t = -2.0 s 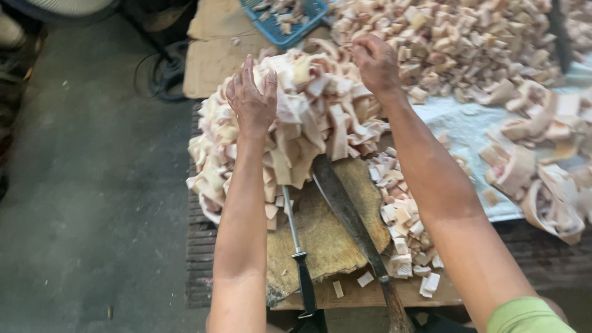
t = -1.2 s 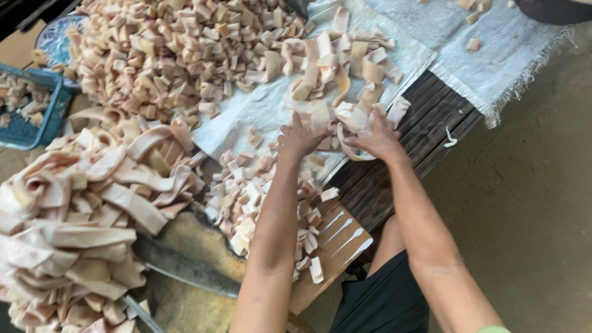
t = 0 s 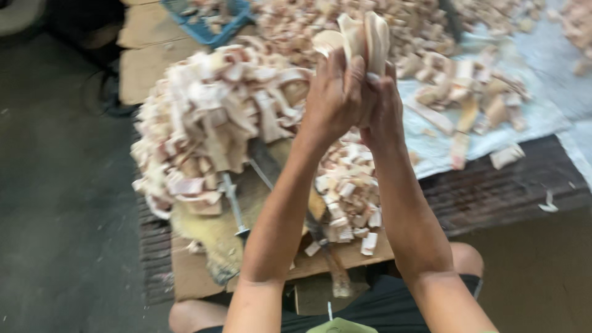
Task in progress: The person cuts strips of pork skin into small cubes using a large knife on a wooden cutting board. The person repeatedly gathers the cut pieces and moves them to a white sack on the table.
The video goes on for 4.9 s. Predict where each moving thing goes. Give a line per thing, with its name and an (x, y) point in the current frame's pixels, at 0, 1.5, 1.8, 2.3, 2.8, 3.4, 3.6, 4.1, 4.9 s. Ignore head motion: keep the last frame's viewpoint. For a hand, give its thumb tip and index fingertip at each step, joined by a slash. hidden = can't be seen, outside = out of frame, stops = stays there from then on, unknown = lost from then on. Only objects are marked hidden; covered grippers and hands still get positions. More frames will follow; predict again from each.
bunch of curled pork skin strips: (356, 46) (218, 95) (218, 95) (218, 95) (218, 95) (218, 95) (218, 95) hidden hidden
bunch of pork skin strips: (467, 85) (467, 85) (467, 85) (453, 80) (475, 84) (381, 29) (262, 34) (206, 63) (212, 82)
left hand: (364, 67)/(355, 51) (329, 65)/(320, 50) (421, 93)/(401, 66) (444, 72)/(420, 63) (465, 88)/(457, 82) (369, 5)/outside (237, 15)/(233, 5) (196, 66)/(182, 56) (173, 65)/(171, 72)
right hand: (376, 70)/(370, 58) (324, 65)/(325, 55) (465, 95)/(495, 89) (458, 76)/(480, 69) (476, 89)/(478, 85) (393, 11)/(388, 2) (271, 18)/(269, 6) (207, 60)/(212, 41) (224, 62)/(230, 41)

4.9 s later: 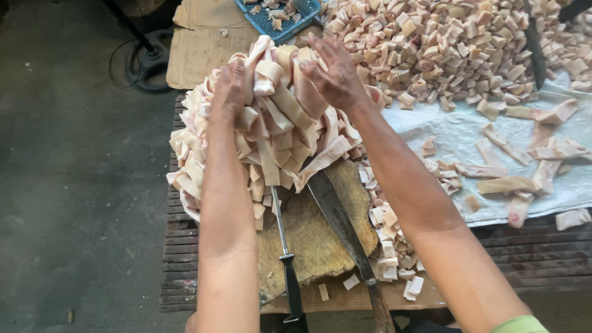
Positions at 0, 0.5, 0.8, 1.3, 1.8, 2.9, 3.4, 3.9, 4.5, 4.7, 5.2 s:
bunch of pork skin strips: (275, 83) (280, 86) (272, 92) (286, 92) (291, 82) (266, 87) stops
small bunch of pork skin strips: (536, 155) (536, 155) (536, 155) (536, 155) (536, 155) (535, 140) (522, 136) (509, 110) (497, 132) (485, 133) (475, 135)
left hand: (241, 60)/(231, 65) (251, 56)/(252, 58) (234, 49)/(234, 56) (271, 76)/(253, 59) (266, 62)/(263, 47) (468, 173)/(474, 150) (473, 157)/(477, 144) (475, 164)/(477, 152) (471, 171)/(492, 130) (487, 143)/(504, 97) (481, 130)/(481, 118)
right hand: (302, 68)/(310, 43) (393, 71)/(390, 63) (447, 138)/(451, 131) (308, 119)/(324, 82) (312, 67)/(305, 49) (564, 176)/(570, 172) (537, 153)/(555, 130) (514, 123)/(529, 87) (522, 148)/(525, 128) (519, 140)/(527, 124) (517, 136)/(526, 126)

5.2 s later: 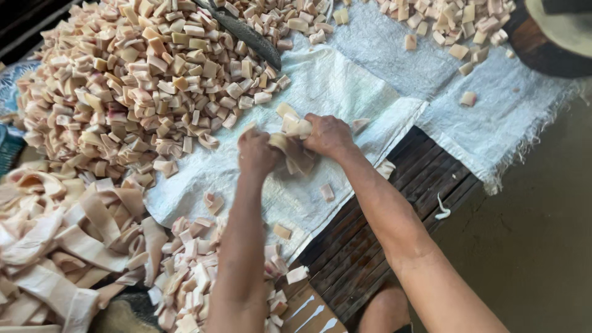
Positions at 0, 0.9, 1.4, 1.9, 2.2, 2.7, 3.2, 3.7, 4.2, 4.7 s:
small bunch of pork skin strips: (291, 143) (230, 308) outside outside stops
folded white pork skin strip: (386, 169) (386, 169) (386, 169) (386, 169) (386, 169) (383, 176) (309, 262) outside outside outside
left hand: (278, 150)/(271, 138) outside outside outside (283, 298)/(281, 279) (358, 258)/(357, 238) (326, 288)/(296, 250) outside outside outside
right hand: (303, 143)/(307, 126) outside/(193, 298) outside (236, 304)/(234, 291) (402, 197)/(409, 184) (375, 181)/(396, 160) (328, 261)/(320, 245) (284, 268)/(278, 249) outside outside

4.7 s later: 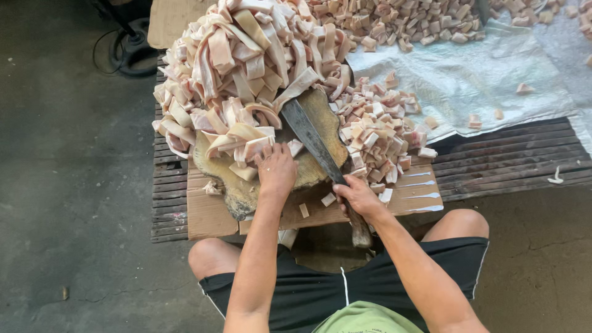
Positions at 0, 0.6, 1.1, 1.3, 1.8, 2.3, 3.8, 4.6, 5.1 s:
large knife with wooden handle: (327, 164) (350, 165) (346, 162) (353, 157) (344, 164) (338, 168) (349, 170) (339, 163) (343, 145)
folded white pork skin strip: (294, 147) (313, 157) (313, 163) (309, 163) (311, 166) (309, 167) hidden hidden hidden
short pale pork skin strip: (257, 146) (257, 146) (257, 146) (257, 146) (257, 146) (257, 146) (267, 146) (309, 164) (312, 160)
left hand: (294, 164)/(282, 147) (304, 182)/(299, 163) (295, 182)/(293, 168) (295, 181)/(293, 168) (301, 177)/(299, 164) (304, 175)/(298, 161) (265, 151)/(261, 148) (300, 168)/(298, 163) (306, 162)/(304, 161)
right hand: (335, 189)/(336, 189) (367, 197)/(367, 176) (368, 204)/(373, 179) (373, 203)/(374, 177) (367, 204)/(365, 177) (362, 210)/(358, 182) (375, 211)/(375, 186) (364, 203)/(357, 183) (363, 205)/(367, 180)

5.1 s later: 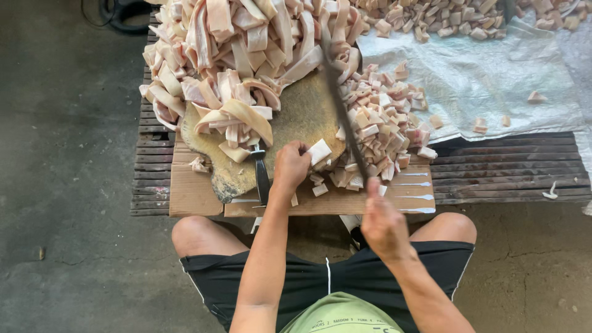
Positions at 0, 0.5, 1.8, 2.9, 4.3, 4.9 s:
large knife with wooden handle: (352, 139) (348, 148) (383, 160) (373, 130) (355, 144) (365, 138)
long pork skin strip: (250, 117) (250, 117) (315, 150) (314, 150) (302, 151) (301, 151)
left hand: (309, 153)/(307, 151) (303, 154)/(300, 150) (304, 151)/(298, 145) (280, 164)/(286, 161) (281, 161)/(288, 157) (284, 152)/(286, 148)
right hand: (365, 204)/(374, 178) (364, 211)/(373, 183) (392, 201)/(399, 174) (378, 197)/(388, 169) (368, 195)/(373, 165) (373, 203)/(384, 177)

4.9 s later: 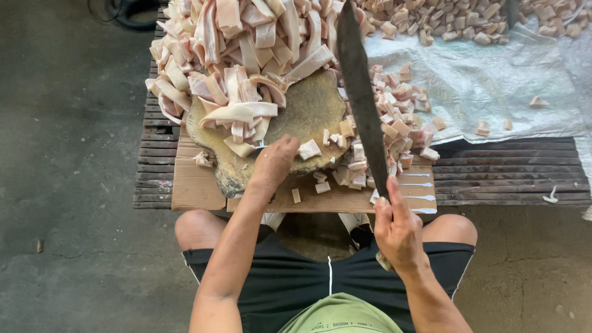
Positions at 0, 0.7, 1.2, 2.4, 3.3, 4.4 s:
large knife with wooden handle: (372, 139) (341, 189) (413, 146) (378, 165) (347, 165) (344, 161)
long pork skin strip: (228, 114) (228, 114) (228, 114) (334, 149) (320, 155) (315, 157)
left hand: (290, 151)/(292, 147) (225, 123)/(233, 112) (317, 117)/(326, 95) (323, 165)/(318, 143) (303, 173)/(298, 160) (308, 167)/(304, 156)
right hand: (378, 204)/(390, 178) (370, 227)/(367, 199) (416, 187)/(427, 162) (389, 209)/(395, 183) (371, 206)/(374, 179) (363, 207)/(363, 178)

